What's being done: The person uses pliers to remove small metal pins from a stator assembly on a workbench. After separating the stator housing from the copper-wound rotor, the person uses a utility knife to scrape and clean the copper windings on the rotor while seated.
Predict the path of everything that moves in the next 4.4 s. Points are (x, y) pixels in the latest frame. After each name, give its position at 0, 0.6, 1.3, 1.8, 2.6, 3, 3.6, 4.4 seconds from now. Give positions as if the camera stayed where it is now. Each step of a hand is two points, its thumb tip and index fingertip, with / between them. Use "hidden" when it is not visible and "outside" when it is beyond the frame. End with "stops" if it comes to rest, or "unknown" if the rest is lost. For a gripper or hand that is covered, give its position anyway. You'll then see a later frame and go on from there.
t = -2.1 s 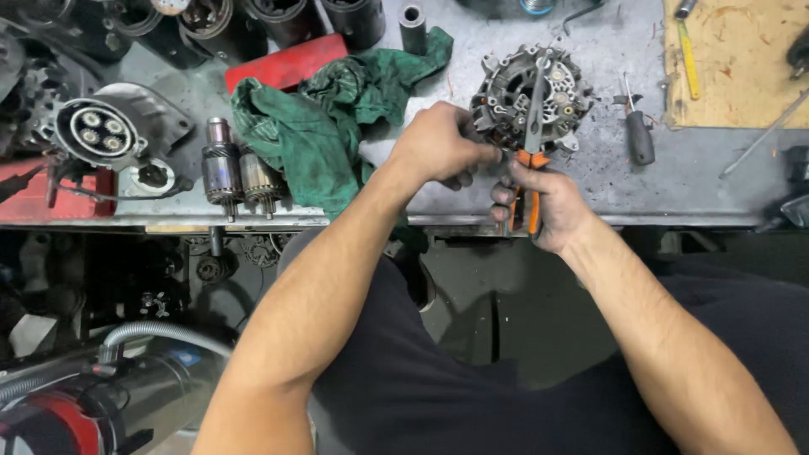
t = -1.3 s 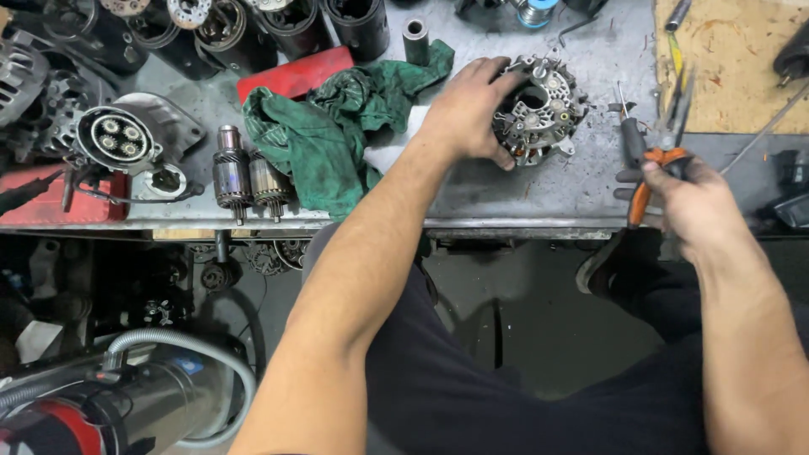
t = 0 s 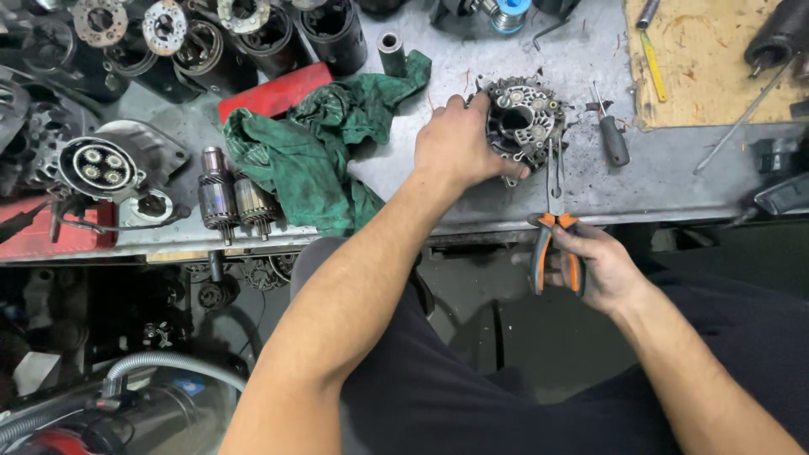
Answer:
orange-handled needle-nose pliers: (556, 210) (557, 204) (598, 198) (617, 175) (573, 181) (562, 170) (554, 166) (553, 169)
left hand: (521, 176)/(482, 114) (521, 180)/(488, 120) (486, 169)/(462, 82) (518, 178)/(537, 136) (493, 143)/(493, 120) (467, 118)/(462, 109) (479, 138)/(470, 121) (479, 143)/(475, 122)
right hand: (559, 230)/(542, 222) (550, 215)/(559, 211) (592, 230)/(587, 203) (610, 207)/(617, 184) (557, 206)/(563, 184) (566, 205)/(579, 149) (565, 200)/(563, 146) (568, 213)/(571, 131)

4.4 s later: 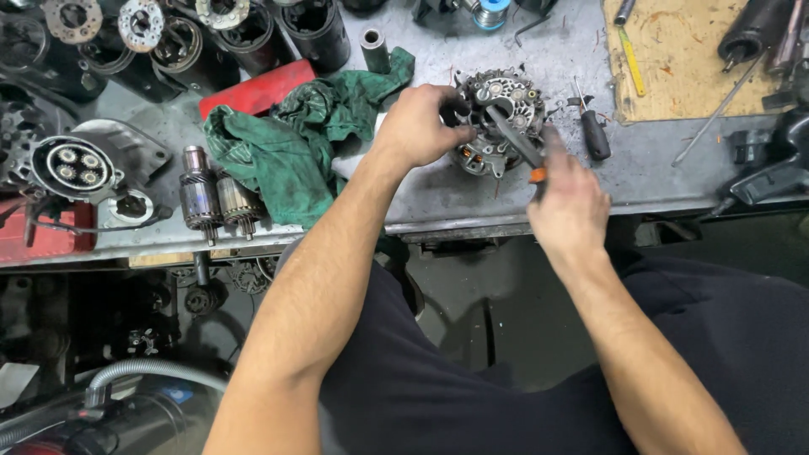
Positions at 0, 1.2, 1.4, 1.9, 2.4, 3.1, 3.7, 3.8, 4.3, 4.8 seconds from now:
orange-handled needle-nose pliers: (536, 162) (519, 170) (521, 170) (523, 168) (519, 177) (605, 150) (598, 156) (595, 155) (553, 169) (497, 156)
round metal stator assembly: (497, 120) (494, 120) (495, 120) (496, 122) (498, 122) (497, 117) (500, 116) (492, 120) (469, 108) (468, 108)
left hand: (463, 136)/(460, 116) (471, 140)/(471, 115) (472, 141)/(470, 116) (475, 144)/(473, 118) (477, 143)/(477, 117) (500, 168)/(475, 83) (491, 179)/(487, 66) (465, 177)/(486, 66) (407, 126)/(447, 47) (427, 139)/(437, 81)
right hand: (551, 205)/(553, 125) (528, 191)/(515, 193) (533, 185)/(506, 186) (531, 187)/(515, 192) (500, 210)/(506, 208) (610, 167)/(620, 135) (589, 170)/(580, 180) (584, 174)/(579, 185) (556, 189)/(546, 190) (508, 178)/(482, 175)

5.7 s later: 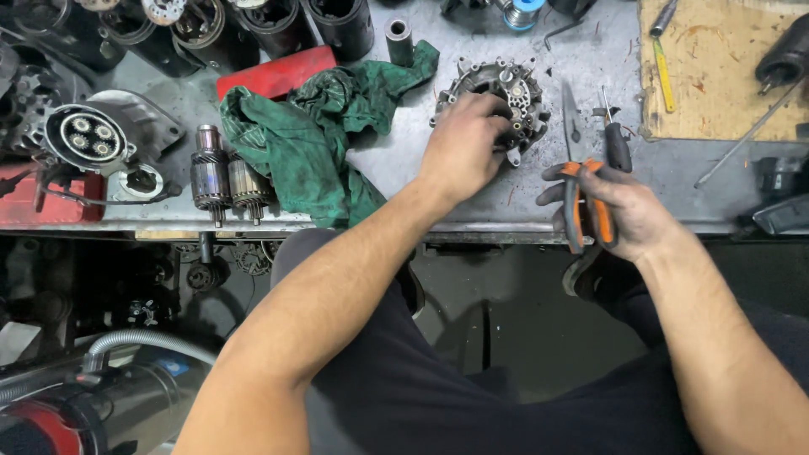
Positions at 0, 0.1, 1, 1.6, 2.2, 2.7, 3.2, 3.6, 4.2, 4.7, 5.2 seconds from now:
orange-handled needle-nose pliers: (578, 158) (567, 160) (520, 162) (592, 137) (591, 136) (571, 153) (561, 157) (592, 146) (565, 167) (531, 193) (538, 188)
round metal stator assembly: (493, 110) (491, 111) (499, 114) (501, 114) (495, 111) (488, 108) (484, 112) (486, 111) (483, 112) stops
left hand: (491, 154)/(503, 129) (495, 159)/(505, 143) (476, 152)/(488, 115) (476, 148)/(491, 117) (520, 175)/(506, 72) (501, 167)/(515, 121) (478, 167)/(504, 126) (489, 174)/(504, 109) (483, 170)/(486, 97) (456, 168)/(490, 100) (458, 171)/(490, 104)
right hand: (586, 173)/(556, 174) (578, 175)/(553, 177) (529, 176)/(504, 184) (571, 154)/(573, 160) (583, 156)/(577, 154) (569, 177)/(559, 173) (558, 181)/(550, 176) (580, 167)/(582, 156) (577, 191)/(559, 189) (551, 210)/(533, 219) (558, 204)/(537, 216)

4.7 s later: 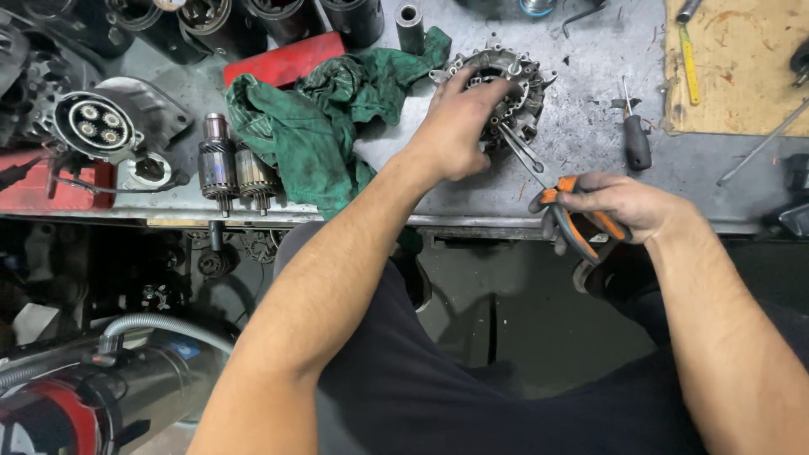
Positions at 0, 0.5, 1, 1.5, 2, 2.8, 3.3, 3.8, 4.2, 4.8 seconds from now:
orange-handled needle-nose pliers: (547, 185) (555, 179) (554, 178) (534, 153) (521, 152) (514, 146) (591, 128) (574, 164) (585, 176) (574, 145)
left hand: (469, 157)/(508, 86) (472, 160)/(508, 90) (472, 160)/(504, 86) (476, 177)/(509, 63) (481, 180)/(504, 45) (473, 177)/(513, 49) (481, 178)/(516, 60) (481, 173)/(490, 45) (482, 173)/(490, 52) (483, 174)/(495, 49)
right hand: (567, 203)/(548, 211) (576, 197)/(552, 208) (563, 202)/(567, 182) (545, 177)/(535, 179) (530, 174)/(504, 175) (514, 161)/(501, 178) (597, 132)/(562, 142) (569, 191)/(568, 184) (613, 205)/(595, 156) (595, 168)/(591, 135)

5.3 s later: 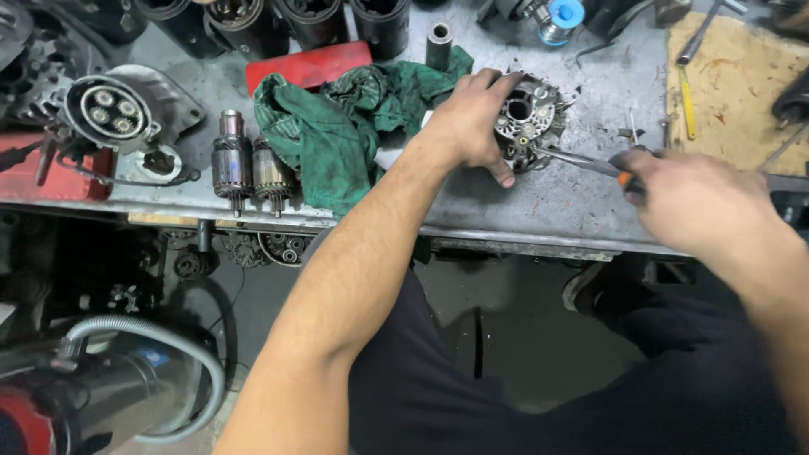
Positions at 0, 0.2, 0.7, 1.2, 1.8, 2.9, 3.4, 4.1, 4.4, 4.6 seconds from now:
orange-handled needle-nose pliers: (616, 172) (607, 179) (622, 157) (625, 150) (620, 151) (623, 143) (639, 207) (659, 117) (649, 120) (645, 119)
left hand: (499, 189)/(516, 73) (502, 190)/(516, 75) (504, 195)/(519, 77) (504, 197)/(519, 78) (505, 196)/(518, 78) (507, 191)/(523, 76) (600, 199)/(637, 106) (656, 174)/(624, 105) (543, 67)/(516, 37) (535, 95)/(509, 46)
right hand: (655, 202)/(636, 170) (622, 199)/(620, 172) (646, 173)/(625, 144) (646, 149)/(629, 134) (642, 160)/(621, 137) (639, 172)/(634, 145) (659, 246)/(653, 201) (740, 39)/outside (735, 71)/(808, 2) (730, 93)/(726, 75)

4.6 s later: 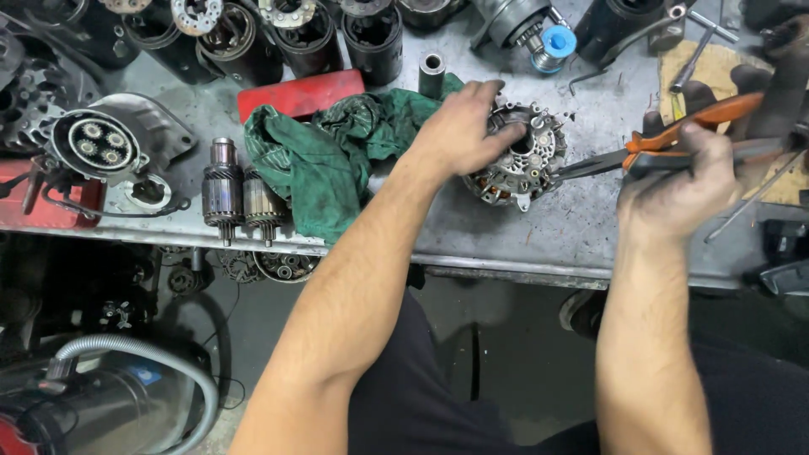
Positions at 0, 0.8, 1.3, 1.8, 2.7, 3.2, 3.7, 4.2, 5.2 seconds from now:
orange-handled needle-nose pliers: (622, 158) (598, 159) (571, 156) (622, 142) (626, 136) (623, 139) (617, 140) (612, 143) (608, 136)
left hand: (517, 130)/(492, 81) (517, 135)/(497, 99) (513, 144)/(493, 97) (515, 147)/(499, 96) (513, 150)/(498, 100) (512, 150)/(497, 103) (510, 150)/(495, 117) (509, 155)/(494, 120) (514, 154)/(495, 114)
right hand: (701, 137)/(697, 120) (635, 154)/(622, 155) (590, 160)/(635, 86) (697, 109)/(710, 88) (700, 95)/(716, 81) (699, 93)/(725, 72) (701, 90)/(695, 77) (685, 93)/(675, 89) (676, 90)/(735, 45)

